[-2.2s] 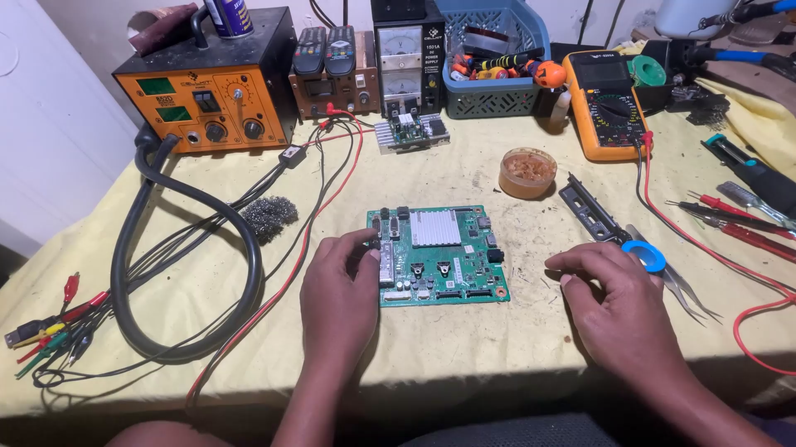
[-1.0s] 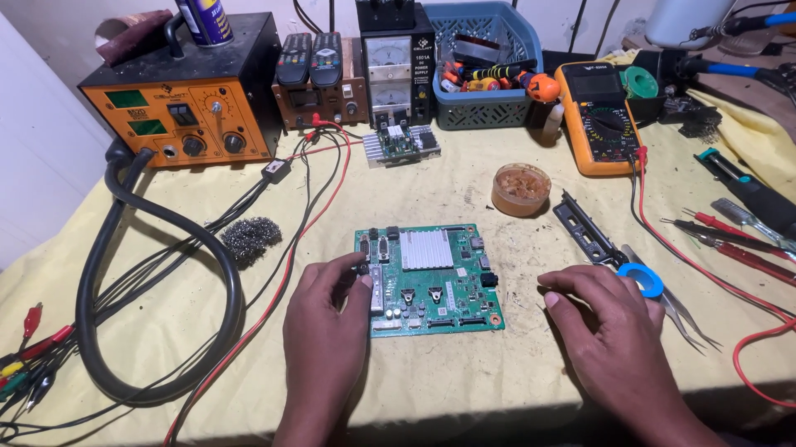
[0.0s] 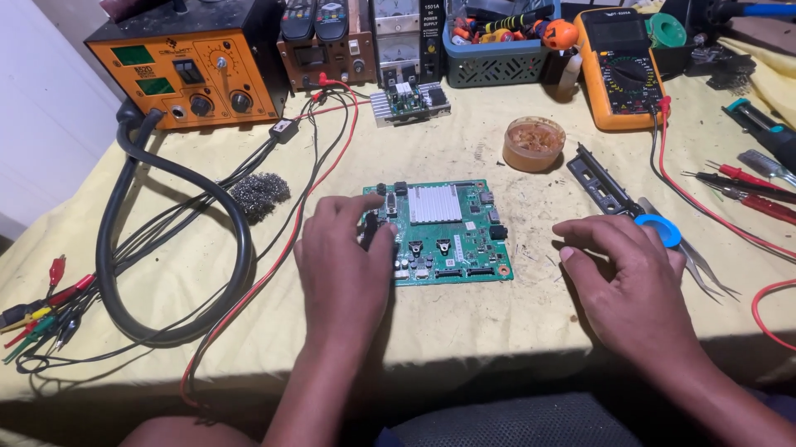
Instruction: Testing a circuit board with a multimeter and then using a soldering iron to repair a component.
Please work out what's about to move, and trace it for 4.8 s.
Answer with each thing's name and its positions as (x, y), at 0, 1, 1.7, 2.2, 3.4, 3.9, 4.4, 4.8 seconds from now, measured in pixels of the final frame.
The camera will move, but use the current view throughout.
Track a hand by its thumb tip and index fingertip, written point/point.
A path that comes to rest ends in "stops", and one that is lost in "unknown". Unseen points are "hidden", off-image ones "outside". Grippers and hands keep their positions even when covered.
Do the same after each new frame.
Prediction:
left hand: (391, 226)/(382, 202) (455, 271)/(413, 225) (454, 276)/(415, 233) (457, 277)/(414, 232) (450, 267)/(414, 230) stops
right hand: (566, 254)/(552, 238) (693, 160)/(698, 145) (601, 69)/(614, 56) (589, 72)/(609, 54) (776, 207)/(770, 179) (783, 185)/(773, 179) (743, 195)/(748, 186) (735, 205)/(746, 197)

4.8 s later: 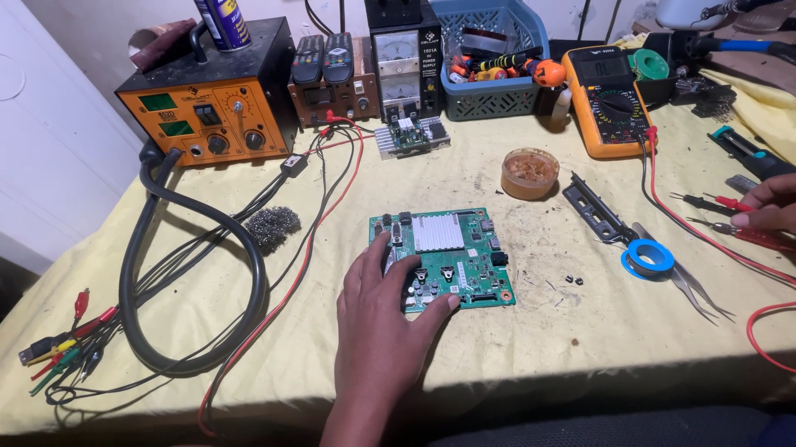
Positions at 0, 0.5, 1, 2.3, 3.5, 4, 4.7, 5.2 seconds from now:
red multimeter probe: (744, 207) (734, 202) (719, 193) (612, 234) (546, 270) stops
black multimeter probe: (726, 210) (704, 206) (670, 200) (448, 290) (451, 301) stops
left hand: (454, 296)/(420, 263) (453, 296)/(421, 264) (447, 295)/(420, 258) (465, 280)/(468, 264) (471, 288)/(475, 285) stops
right hand: (728, 224)/(738, 216) (748, 194)/(747, 171) (712, 216)/(702, 198) (585, 248)/(565, 201) (530, 259)/(513, 266) stops

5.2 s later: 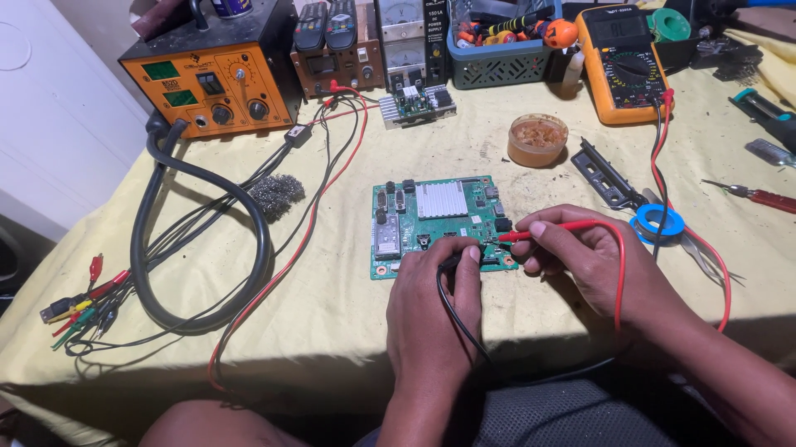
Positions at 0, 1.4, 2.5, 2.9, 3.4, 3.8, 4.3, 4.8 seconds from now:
left hand: (470, 252)/(478, 253) (473, 253)/(480, 252) (487, 259)/(491, 259) (487, 260)/(492, 262) stops
right hand: (532, 224)/(517, 231) (533, 226)/(516, 232) (547, 222)/(531, 240) stops

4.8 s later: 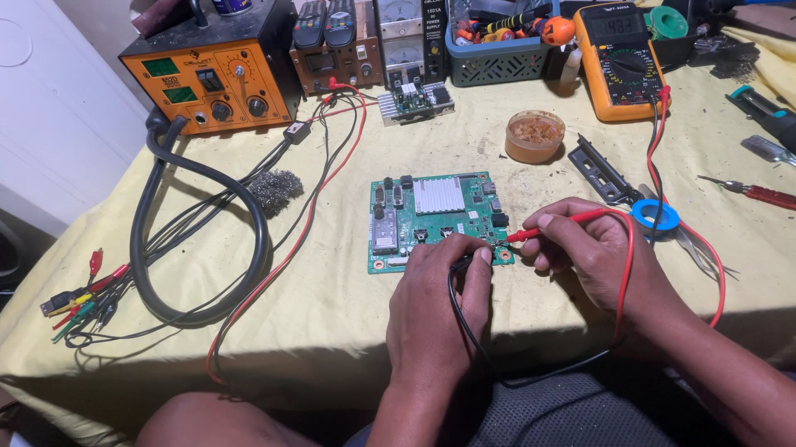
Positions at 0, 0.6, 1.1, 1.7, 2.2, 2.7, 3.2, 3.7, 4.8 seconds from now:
red multimeter probe: (555, 225) (554, 224) (564, 212) (546, 178) (540, 192) stops
black multimeter probe: (463, 262) (462, 261) (446, 238) (448, 207) (419, 211) (408, 219) (430, 226) (442, 230) (449, 233)
left hand: (484, 255)/(488, 259) (484, 254)/(487, 259) (470, 227)/(477, 219) (469, 197)/(471, 194) (438, 193)/(444, 195) (429, 202)/(436, 213) (453, 212)/(459, 212) (462, 221)/(470, 219) (472, 228)/(479, 223)
right hand: (538, 217)/(524, 233) (540, 217)/(523, 232) (548, 205)/(526, 208) (531, 169)/(512, 169) (524, 185)/(505, 184) stops

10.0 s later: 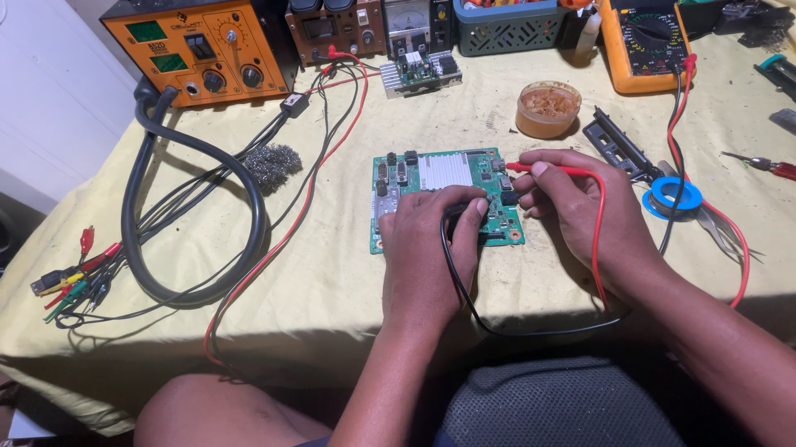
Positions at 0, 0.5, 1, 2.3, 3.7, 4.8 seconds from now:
red multimeter probe: (552, 169) (553, 168) (558, 172) (574, 173) (580, 179) (613, 146)
black multimeter probe: (456, 210) (441, 207) (397, 206) (415, 218) (444, 227) (428, 221)
left hand: (481, 204)/(488, 202) (470, 195)/(479, 196) (423, 186)/(433, 191) (440, 202)/(449, 204) (475, 216)/(482, 211) (457, 204)/(464, 189)
right hand: (536, 164)/(515, 160) (535, 164)/(516, 161) (541, 167)/(519, 169) (569, 165)/(540, 182) (578, 170)/(550, 191) (579, 136)/(566, 137)

